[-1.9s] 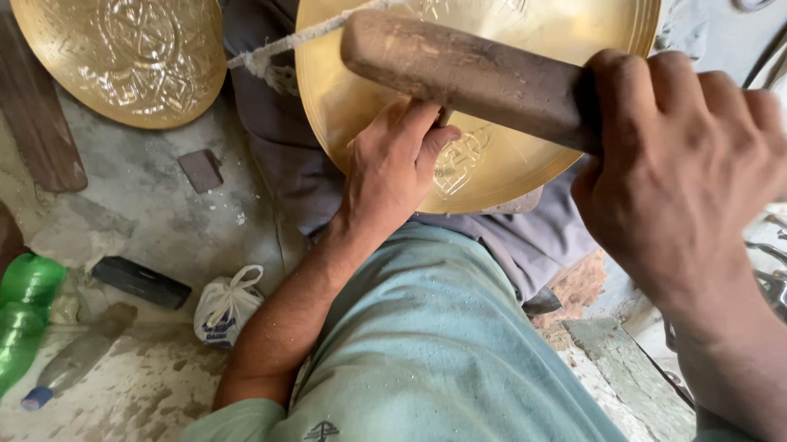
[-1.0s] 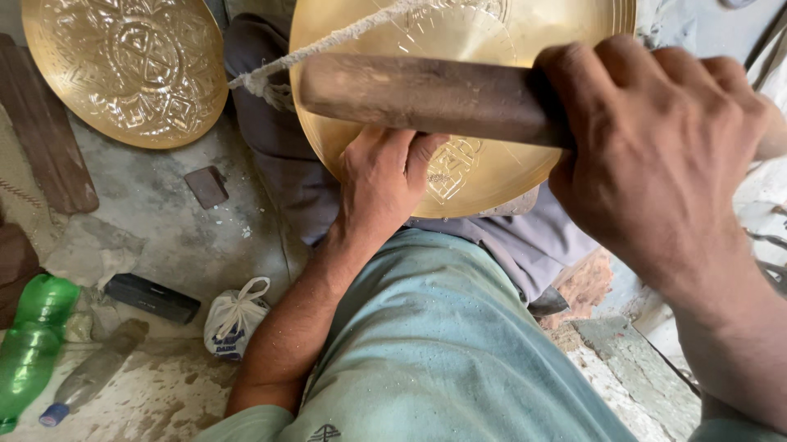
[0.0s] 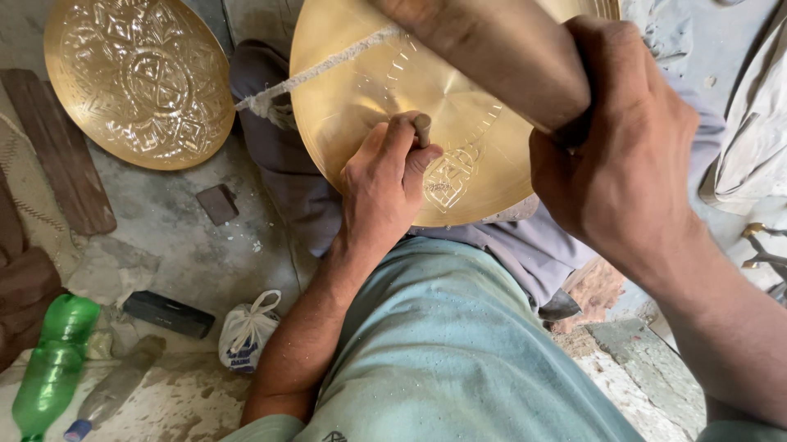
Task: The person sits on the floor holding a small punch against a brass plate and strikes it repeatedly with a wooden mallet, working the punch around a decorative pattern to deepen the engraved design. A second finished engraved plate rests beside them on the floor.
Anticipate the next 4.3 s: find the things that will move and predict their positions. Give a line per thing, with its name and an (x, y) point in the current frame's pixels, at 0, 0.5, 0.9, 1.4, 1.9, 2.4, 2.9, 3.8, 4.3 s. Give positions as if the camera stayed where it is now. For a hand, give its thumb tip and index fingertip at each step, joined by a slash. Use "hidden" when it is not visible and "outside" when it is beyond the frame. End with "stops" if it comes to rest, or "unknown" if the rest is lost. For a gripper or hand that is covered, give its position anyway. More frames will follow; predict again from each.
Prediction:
wooden mallet bar: (516, 55) (511, 147) (725, 119) (544, 142) (517, 137) (485, 134) (484, 131) (723, 99) (629, 150)
small metal punch: (421, 130) (446, 131) (467, 131) (465, 153) (442, 154) (420, 160) (404, 175) (415, 137) (473, 153)
left hand: (439, 145)/(423, 131) (439, 145)/(431, 128) (463, 157)/(475, 120) (462, 169)/(472, 133) (451, 165)/(444, 130) (437, 162)/(416, 159) (429, 157)/(406, 152) (441, 149)/(422, 131) (452, 156)/(470, 138)
right hand: (568, 112)/(565, 70) (599, 172)/(615, 135) (591, 178)/(628, 167) (579, 178)/(622, 157) (590, 160)/(614, 143) (565, 123)/(575, 107) (588, 112)/(586, 93) (615, 157)/(683, 88) (612, 190)/(633, 154)

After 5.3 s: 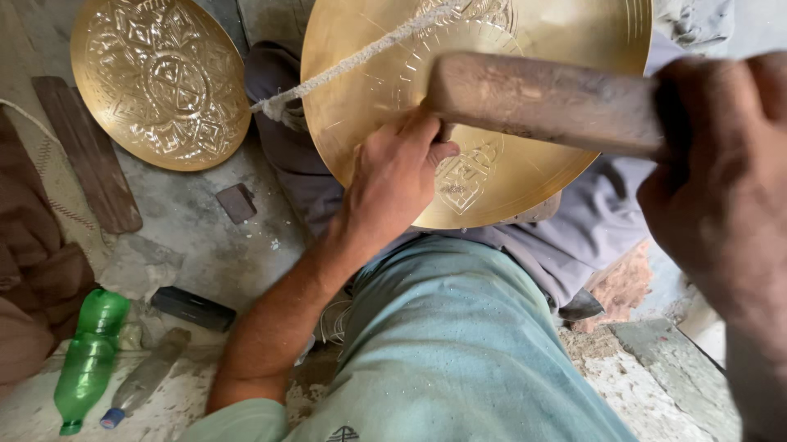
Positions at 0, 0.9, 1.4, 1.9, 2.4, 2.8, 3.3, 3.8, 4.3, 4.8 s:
wooden mallet bar: (590, 110) (648, 59) (551, 80) (730, 66) (583, 31) outside (589, 31) outside outside (603, 28)
small metal punch: (444, 131) (435, 100) (425, 110) (420, 90) (418, 88) (415, 84) (415, 87) (407, 73) (408, 68) (409, 86)
left hand: (456, 145)/(444, 118) (443, 126)/(433, 81) (443, 124)/(427, 94) (438, 118)/(418, 84) (436, 111)/(414, 84) (433, 109)/(413, 77) (434, 103)/(415, 76) (429, 95)/(410, 68) (431, 93)/(406, 66) (432, 92)/(413, 67)
right hand: (661, 131)/(667, 102) (699, 116)/(715, 49) (660, 97)/outside (645, 81)/(664, 31) (667, 68)/outside (647, 77)/outside (696, 53)/outside (680, 45)/outside (684, 9)/outside (719, 68)/outside

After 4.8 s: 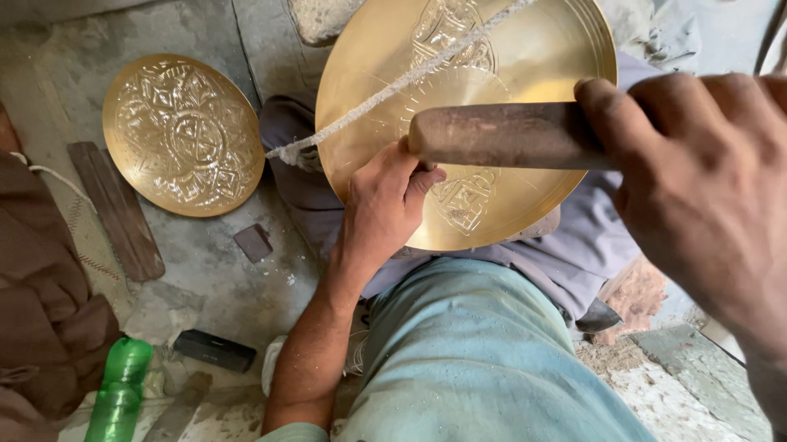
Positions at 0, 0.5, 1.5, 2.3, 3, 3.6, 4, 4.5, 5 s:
wooden mallet bar: (553, 135) (636, 177) (711, 261) (652, 242) (679, 214) (668, 221) (674, 224) (628, 223) (640, 222)
small metal punch: (425, 166) (444, 186) (375, 329) (538, 195) (531, 187) (530, 187) (532, 185) (528, 182) (526, 180)
left hand: (442, 169)/(427, 153) (468, 201)/(447, 194) (408, 333)/(380, 308) (534, 217)/(553, 186) (519, 203)/(538, 178) (514, 202)/(537, 177) (517, 200)/(543, 174) (514, 196)/(543, 172) (511, 194)/(535, 167)
right hand: (630, 156)/(617, 90) (678, 190)/(674, 134) (675, 278)/(705, 260) (656, 272)/(691, 239) (640, 249)/(671, 216) (630, 253)/(670, 212) (628, 257)/(665, 220) (636, 256)/(663, 221) (627, 261)/(655, 222)

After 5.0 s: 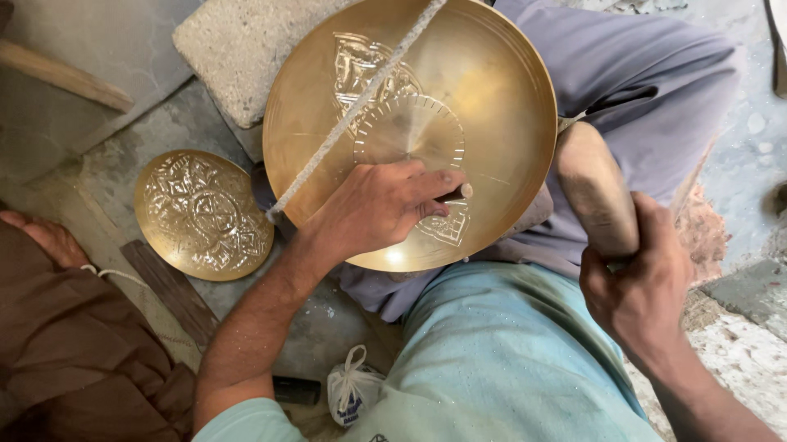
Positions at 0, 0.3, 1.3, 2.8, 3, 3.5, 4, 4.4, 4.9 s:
wooden mallet bar: (601, 200) (605, 167) (616, 174) (659, 144) (635, 112) (619, 103) (603, 152) (599, 127) (605, 145)
small metal punch: (454, 194) (452, 182) (427, 208) (437, 178) (439, 182) (460, 176) (471, 181) (461, 175) (472, 178)
left hand: (443, 211)/(457, 179) (451, 207)/(460, 170) (435, 226)/(432, 194) (463, 186)/(441, 170) (467, 185)/(446, 170) (478, 188)/(461, 170) (480, 187)/(472, 165) (479, 188)/(463, 164) (478, 187)/(476, 164)
right hand: (601, 247)/(616, 198) (620, 219)/(637, 182) (612, 221)/(632, 166) (650, 196)/(687, 154) (686, 157)/(693, 112) (670, 133)/(655, 79) (681, 149)/(669, 113) (686, 141)/(665, 86) (688, 143)/(656, 108)

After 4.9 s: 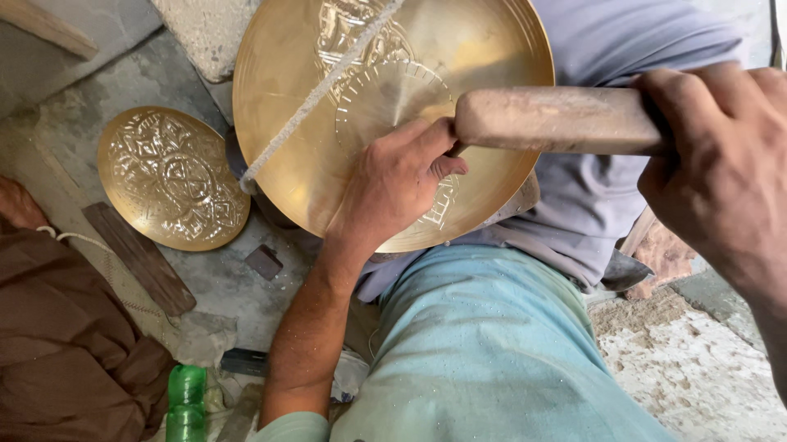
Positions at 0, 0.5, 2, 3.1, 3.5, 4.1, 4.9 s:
wooden mallet bar: (596, 120) (753, 70) (716, 78) (600, 130) (646, 106) (654, 66) (652, 138)
small metal punch: (455, 149) (449, 142) (458, 142) (464, 151) (429, 133) (448, 143) (451, 127)
left hand: (461, 160)/(460, 133) (463, 161)/(451, 129) (470, 163)/(461, 131) (473, 165)/(470, 135) (459, 151)/(441, 128) (466, 160)/(449, 138) (462, 148)/(456, 111)
right hand: (682, 123)/(653, 80) (667, 123)/(666, 69) (695, 130)/(688, 57) (677, 151)/(665, 91) (681, 131)/(705, 76) (639, 120)/(633, 52) (622, 179)/(662, 148)

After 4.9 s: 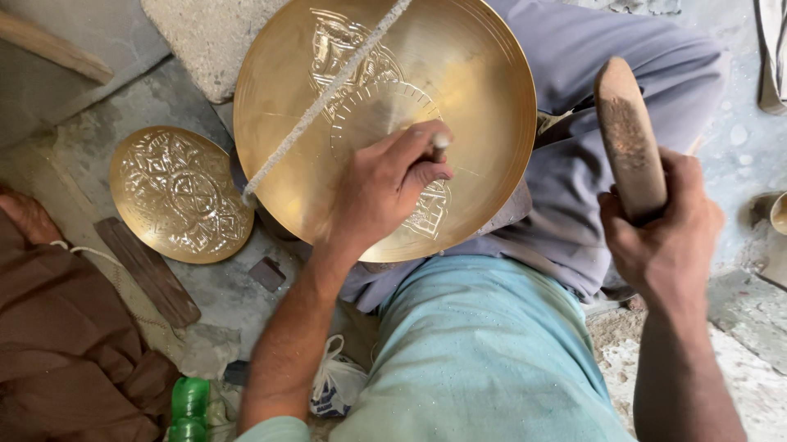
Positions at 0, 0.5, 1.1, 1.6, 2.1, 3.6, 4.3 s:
wooden mallet bar: (633, 153) (664, 147) (518, 133) (494, 137) (573, 131) (585, 97) (605, 101)
small metal punch: (437, 147) (480, 155) (435, 183) (401, 204) (450, 156) (435, 148) (453, 142)
left hand: (449, 167)/(440, 133) (466, 174)/(482, 145) (425, 173)/(411, 160) (427, 174)/(411, 169) (459, 172)/(450, 148) (450, 159)/(436, 140) (463, 161)/(450, 136)
right hand: (607, 194)/(644, 163) (587, 192)/(613, 154) (607, 142)/(577, 111) (567, 120)/(519, 83) (635, 150)/(622, 111) (613, 131)/(619, 89) (605, 130)/(578, 93)

